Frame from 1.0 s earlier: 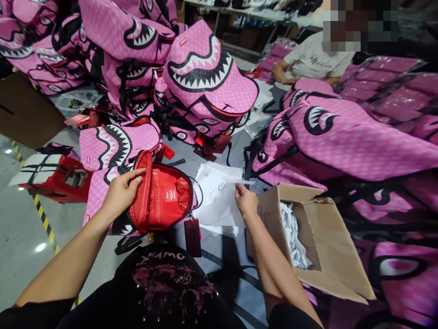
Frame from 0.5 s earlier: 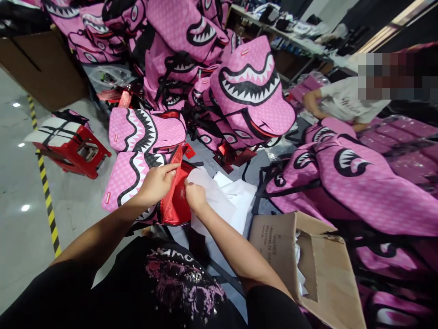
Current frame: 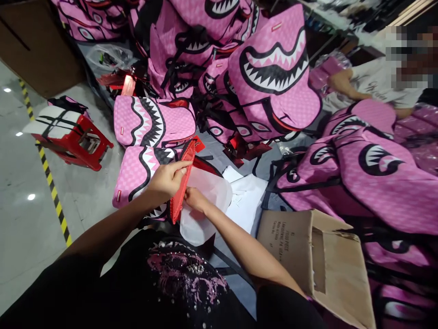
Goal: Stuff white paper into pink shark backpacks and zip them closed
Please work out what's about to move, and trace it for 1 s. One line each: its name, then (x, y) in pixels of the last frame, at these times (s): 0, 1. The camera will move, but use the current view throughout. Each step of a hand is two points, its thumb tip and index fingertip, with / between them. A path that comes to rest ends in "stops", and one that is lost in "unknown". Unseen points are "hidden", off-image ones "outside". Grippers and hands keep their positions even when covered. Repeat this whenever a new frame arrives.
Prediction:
thin white paper sheet: (207, 203) (213, 189)
right hand: (185, 193)/(180, 191) (184, 194)/(190, 180)

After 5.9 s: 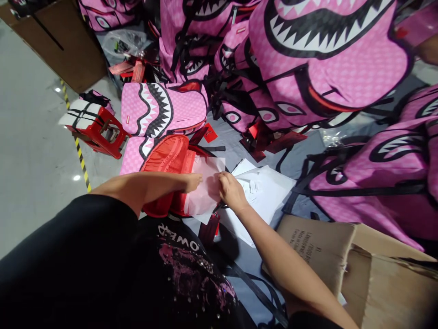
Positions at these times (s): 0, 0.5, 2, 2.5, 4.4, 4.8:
pink shark backpack with red lining: (168, 172) (165, 173) (168, 174) (168, 175) (178, 180) (178, 183)
right hand: (221, 183)/(214, 176) (226, 187)/(221, 184) (213, 183)/(211, 185) (224, 185)/(219, 187) (224, 183)/(218, 178) (213, 201)/(227, 189)

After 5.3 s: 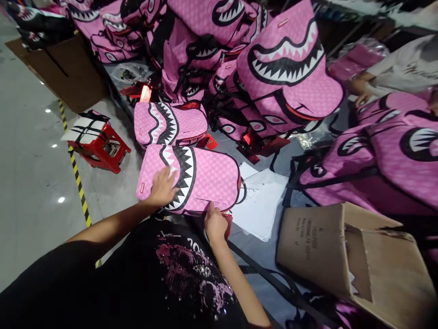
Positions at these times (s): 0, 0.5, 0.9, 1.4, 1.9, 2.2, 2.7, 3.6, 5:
pink shark backpack with red lining: (188, 179) (185, 175) (186, 173) (188, 173) (189, 171) (189, 171) (189, 172) (187, 176) (225, 208)
left hand: (177, 189)/(176, 173) (204, 194)/(204, 195) (205, 194)/(206, 196) (197, 192)/(204, 181) (195, 193)/(203, 183) (194, 193)/(203, 182) (193, 193)/(202, 183) (193, 194)/(201, 184) (194, 200)/(211, 179)
right hand: (211, 211)/(210, 205) (205, 201)/(208, 200) (204, 203)/(202, 203) (220, 208)/(219, 211) (224, 202)/(225, 204) (209, 199)/(210, 201) (185, 209)/(184, 208) (187, 207)/(185, 210) (323, 163)/(330, 177)

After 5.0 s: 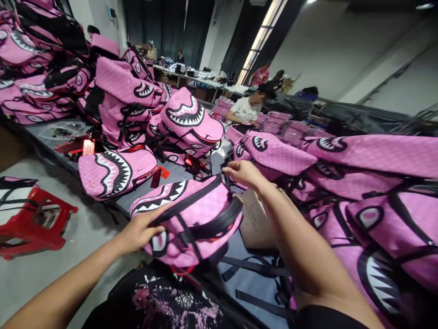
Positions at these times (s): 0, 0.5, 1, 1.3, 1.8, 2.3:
pink shark backpack with red lining: (188, 219) (187, 219) (173, 194) (169, 192) (165, 189) (163, 194)
left hand: (164, 224)/(171, 202) (184, 196)/(172, 204) (169, 161)/(155, 171) (168, 161)/(159, 173) (160, 154)/(159, 167) (171, 176)/(165, 178)
right hand: (224, 169)/(229, 175) (204, 167)/(209, 175) (204, 159)/(200, 164) (203, 167)/(201, 172) (180, 184)/(183, 192) (188, 184)/(188, 186)

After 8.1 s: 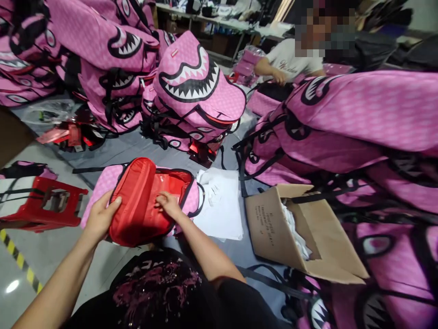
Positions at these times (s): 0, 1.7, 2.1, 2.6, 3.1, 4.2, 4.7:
pink shark backpack with red lining: (140, 203) (149, 202) (145, 202) (122, 205) (119, 201) (121, 197) (120, 197)
thin white paper sheet: (220, 201) hidden (228, 199) (184, 196) (160, 206) (174, 209) (177, 210)
left hand: (127, 197)/(126, 189) (145, 197)/(142, 193) (145, 190)/(144, 190) (131, 193)/(136, 192) (122, 192)/(125, 196) (120, 193)/(120, 198) (122, 192)/(116, 200)

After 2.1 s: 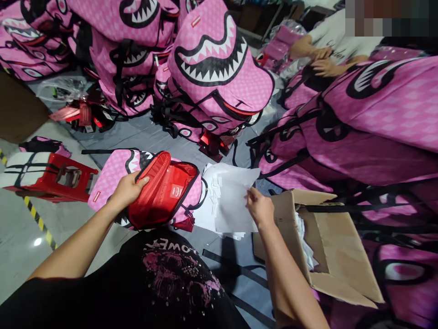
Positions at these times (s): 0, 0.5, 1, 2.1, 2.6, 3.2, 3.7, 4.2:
pink shark backpack with red lining: (147, 189) (124, 189) (122, 185) (124, 181) stops
thin white paper sheet: (234, 196) (188, 189) (162, 195) (176, 200) (179, 200) (179, 203) (184, 199) (181, 196)
left hand: (148, 178)/(148, 177) (134, 179)/(139, 179) (125, 177)/(128, 181) (123, 177)/(123, 183) (125, 177)/(119, 184) (127, 178)/(123, 184) (128, 179)/(124, 184) (130, 179)/(131, 184)
right hand: (249, 193)/(248, 188) (171, 187)/(168, 182) (168, 184)/(167, 188) (171, 202)/(176, 193) (172, 201)/(174, 190) (179, 176)/(178, 176) (174, 192)/(176, 179) (168, 187)/(170, 176)

